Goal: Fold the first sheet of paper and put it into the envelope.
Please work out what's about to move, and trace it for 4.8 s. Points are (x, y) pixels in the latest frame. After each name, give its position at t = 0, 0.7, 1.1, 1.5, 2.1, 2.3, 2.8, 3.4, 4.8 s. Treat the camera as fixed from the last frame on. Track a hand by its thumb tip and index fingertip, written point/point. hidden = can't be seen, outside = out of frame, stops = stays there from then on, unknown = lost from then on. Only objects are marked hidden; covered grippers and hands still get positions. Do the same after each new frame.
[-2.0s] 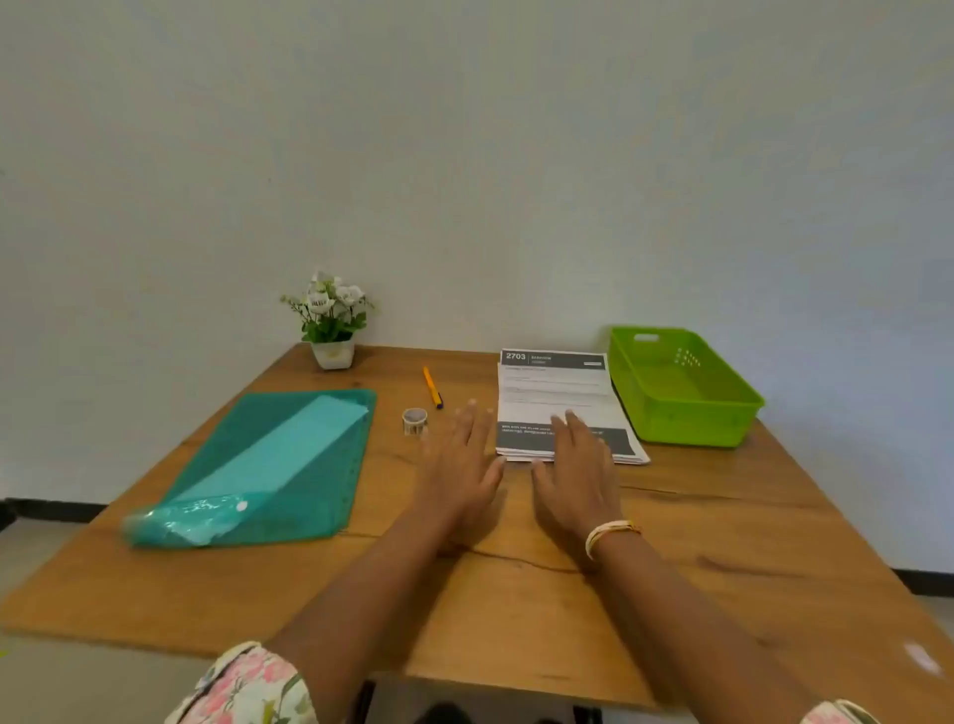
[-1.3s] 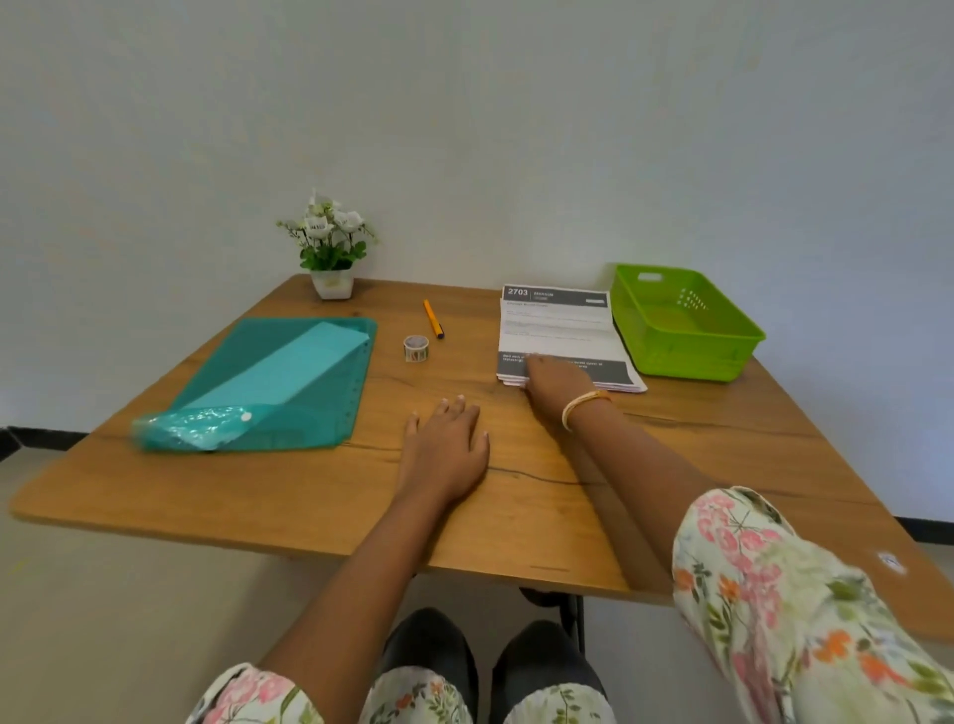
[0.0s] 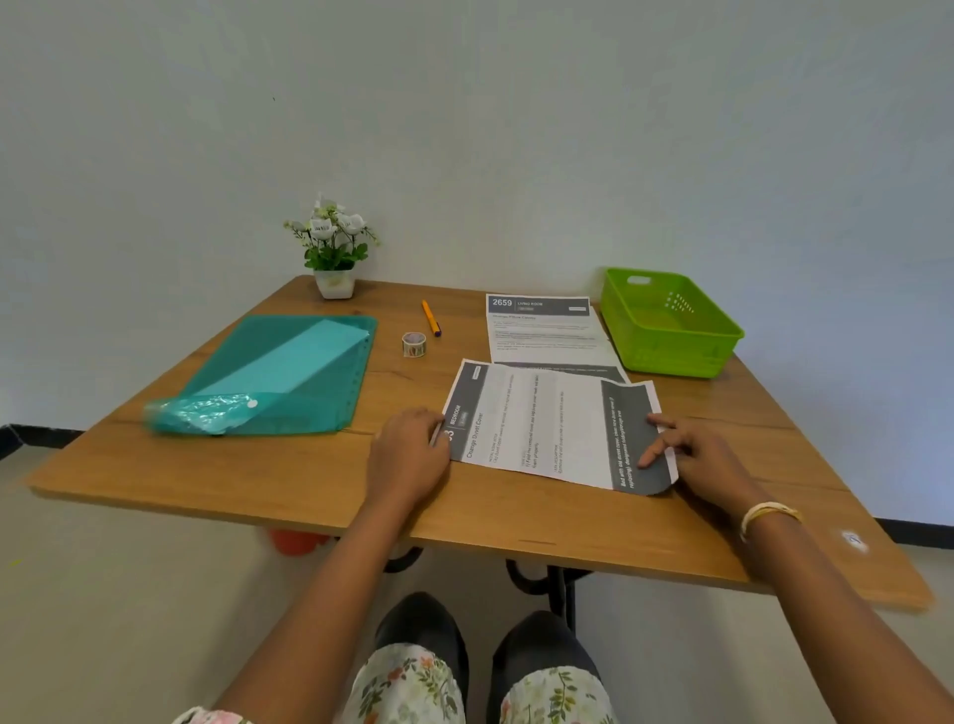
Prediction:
printed paper sheet numbered 2703: (555, 425) (558, 428) (551, 427) (548, 431) (534, 429) (537, 427) (519, 428) (528, 435) (521, 431)
left hand: (443, 425)/(441, 411) (448, 438)/(437, 413) (463, 437)/(425, 404) (440, 426)/(417, 389) (464, 429)/(475, 411) (457, 423)/(455, 402) (443, 428)/(436, 399) (442, 413)/(456, 390) (457, 433)/(443, 407)
right hand: (668, 459)/(641, 464) (493, 455)/(506, 419) (500, 465)/(506, 426) (496, 466)/(500, 432) (504, 420)/(502, 415) (498, 451)/(493, 423) (485, 449)/(508, 415) (467, 462)/(489, 416) (490, 476)/(490, 464)

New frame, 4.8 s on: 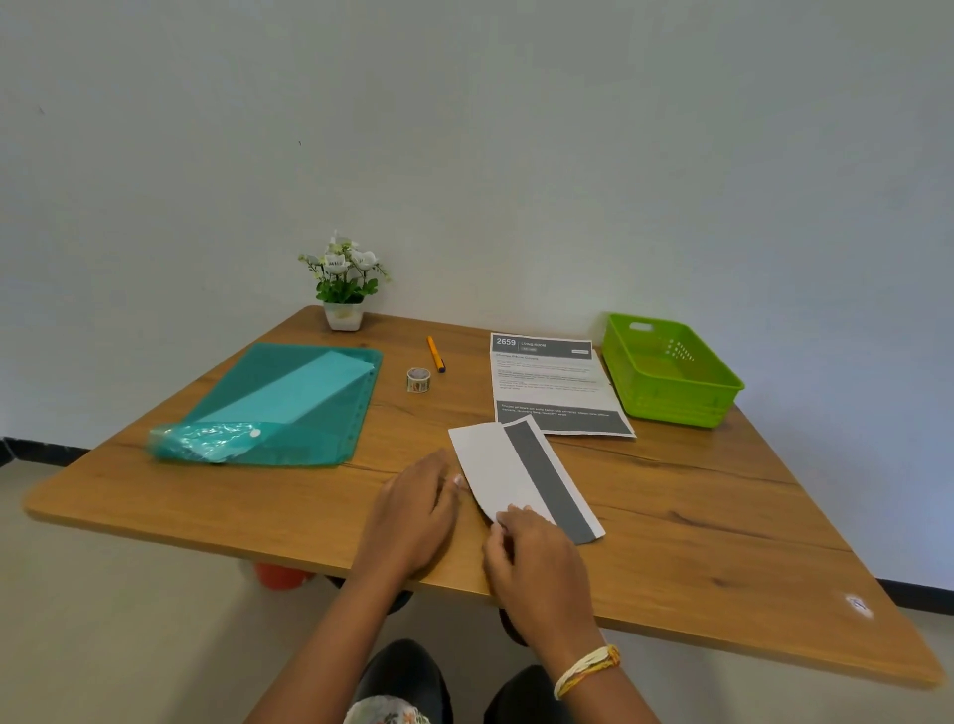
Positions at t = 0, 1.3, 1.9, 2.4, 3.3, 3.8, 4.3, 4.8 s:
printed paper sheet numbered 2703: (522, 476) (492, 481) (488, 480) (488, 482) (514, 468) (504, 468) stops
teal plastic folder: (280, 405) (280, 405) (280, 405) (280, 405) (280, 405) (280, 405) (268, 397) (335, 422)
left hand: (457, 474)/(444, 447) (469, 492)/(477, 463) (463, 489)/(455, 447) (465, 490)/(457, 449) (453, 495)/(447, 451) (319, 491)/(333, 468) (301, 493)/(325, 475) (310, 483)/(306, 443)
right hand: (489, 521)/(490, 508) (500, 486)/(509, 454) (502, 500)/(524, 459) (479, 497)/(481, 460) (520, 475)/(538, 448) (319, 451)/(312, 434) (272, 454)/(301, 437) (417, 450)/(425, 438)

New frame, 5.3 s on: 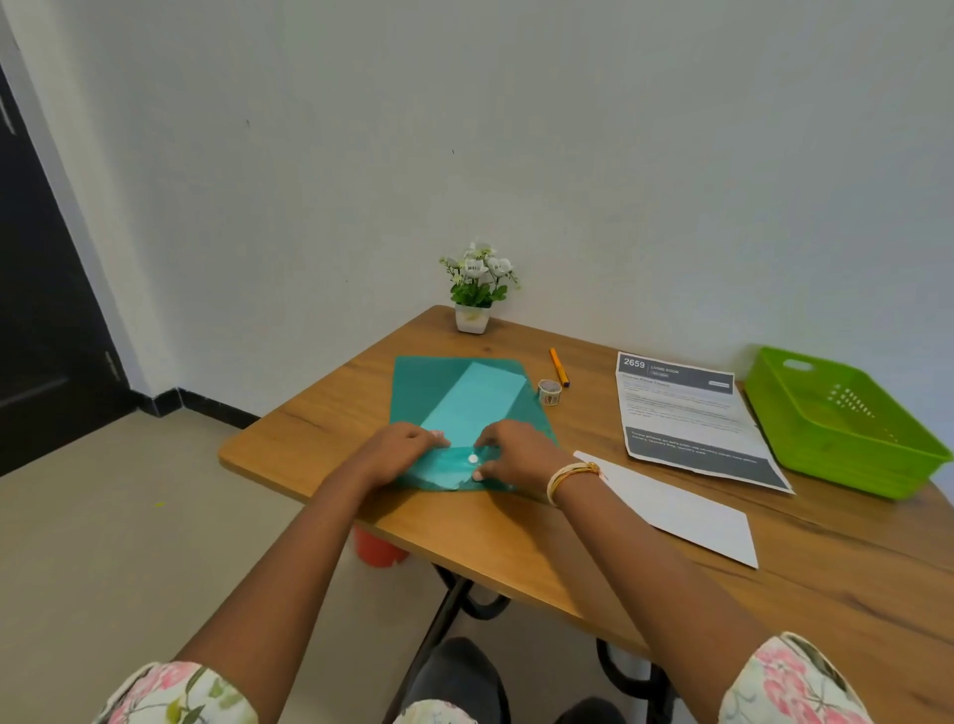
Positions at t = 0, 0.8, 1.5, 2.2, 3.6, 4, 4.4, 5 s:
teal plastic folder: (468, 418) (474, 434) (489, 430) (483, 428) (471, 409) (463, 404) (429, 399) (421, 395)
white envelope: hidden (473, 425) (480, 421) (477, 422) (557, 436) (573, 448) (551, 446) (544, 454)
left hand: (444, 433)/(451, 442) (452, 494)/(452, 441) (425, 452)/(437, 445) (424, 451)/(432, 445) (443, 453)/(448, 410) (469, 440)/(453, 423) (486, 456)/(471, 428) (546, 467)/(554, 434)
right hand: (473, 472)/(478, 441) (515, 529)/(515, 516) (471, 472)/(467, 453) (483, 469)/(478, 474) (620, 474)/(643, 461) (607, 488)/(625, 475) (599, 499)/(622, 489) (567, 497)/(581, 493)

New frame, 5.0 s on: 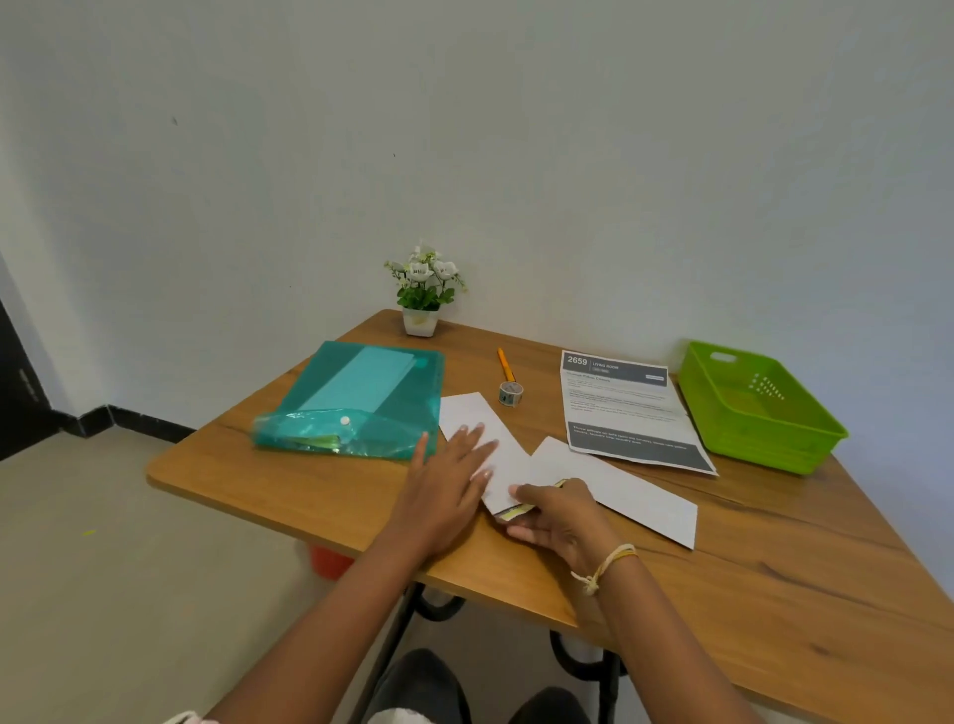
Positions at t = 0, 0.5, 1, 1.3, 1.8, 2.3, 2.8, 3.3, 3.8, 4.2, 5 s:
printed paper sheet numbered 2703: (616, 490) (606, 479) (620, 486) (636, 499) (634, 543) (627, 519) (627, 534) (623, 560) (601, 564) (603, 535) (574, 516)
left hand: (486, 465)/(495, 432) (524, 517)/(511, 467) (518, 497)/(517, 486) (530, 483)/(535, 472) (530, 486)/(529, 474) (531, 484)/(527, 477) (527, 479)/(524, 466) (532, 488)/(523, 466) (523, 477)/(517, 466) (531, 483)/(525, 472) (522, 478)/(519, 473)
right hand: (507, 493)/(521, 488) (585, 494)/(614, 467) (628, 503)/(632, 513) (659, 475)/(642, 453) (635, 522)/(633, 528) (641, 509)/(651, 524) (641, 517)/(648, 531) (625, 529)/(615, 512) (567, 508)/(564, 485) (587, 486)/(581, 490) (603, 517)/(606, 509)

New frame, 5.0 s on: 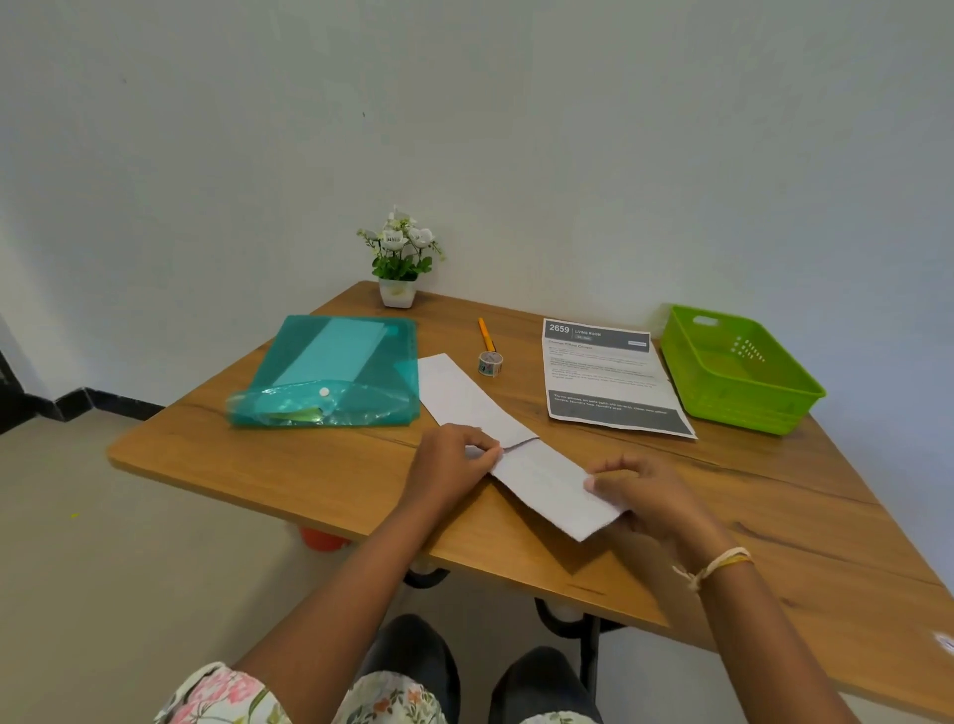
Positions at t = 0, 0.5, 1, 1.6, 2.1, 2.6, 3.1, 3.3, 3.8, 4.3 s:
printed paper sheet numbered 2703: (549, 482) (531, 477) (518, 468) hidden hidden hidden hidden hidden hidden hidden
white envelope: (471, 406) (475, 413) (477, 416) (478, 412) (480, 413) (479, 413) (476, 411) (451, 382) (497, 427) (538, 458)
left hand: (500, 446)/(498, 442) (512, 461)/(513, 455) (508, 460)/(510, 454) (500, 448)/(497, 442) (510, 462)/(508, 460) (526, 471)/(514, 454) (508, 455)/(506, 456) (441, 411)/(443, 412) (389, 422)/(401, 418) (500, 465)/(495, 422)
right hand: (580, 483)/(584, 475) (533, 452)/(538, 451) (517, 466)/(535, 451) (532, 473)/(530, 447) (528, 467)/(533, 451) (535, 470)/(529, 457) (554, 461)/(546, 446) (552, 465)/(543, 453) (589, 422)/(608, 416) (605, 459)/(617, 432)

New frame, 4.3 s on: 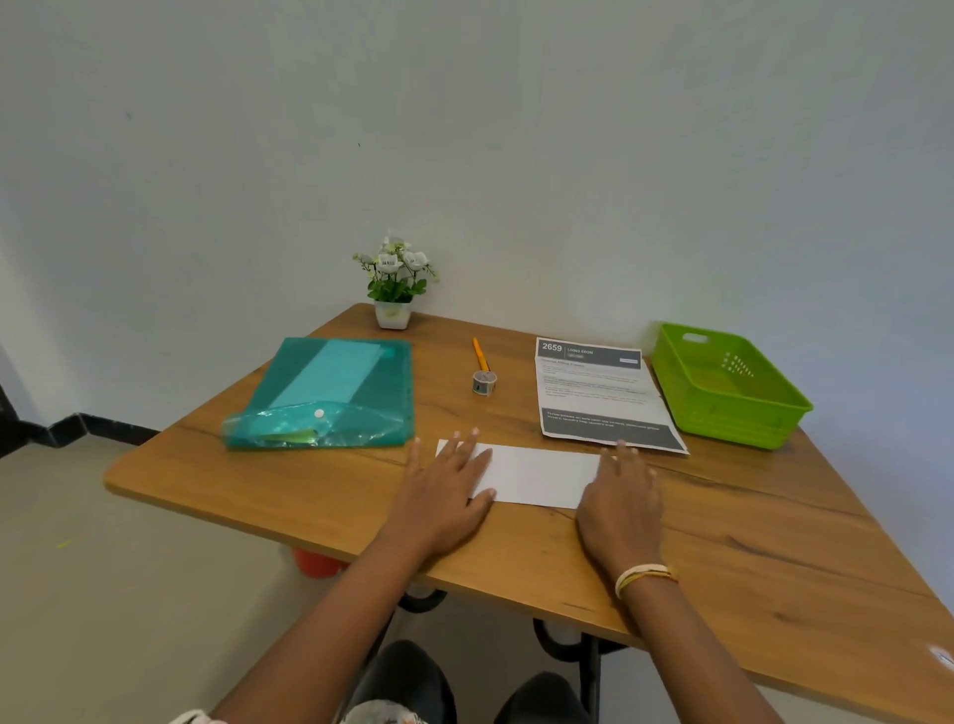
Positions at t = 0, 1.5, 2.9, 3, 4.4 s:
small roll of stamp tape: (484, 382) (484, 382) (557, 426) (562, 425) (524, 445)
left hand: (493, 483)/(489, 440) (484, 456)/(478, 422) (476, 453)/(475, 427) (477, 447)/(484, 423) (504, 435)/(517, 427)
right hand: (597, 475)/(609, 447) (583, 474)/(609, 450) (558, 434)/(556, 430) (564, 434)/(562, 424) (551, 435)/(545, 436)

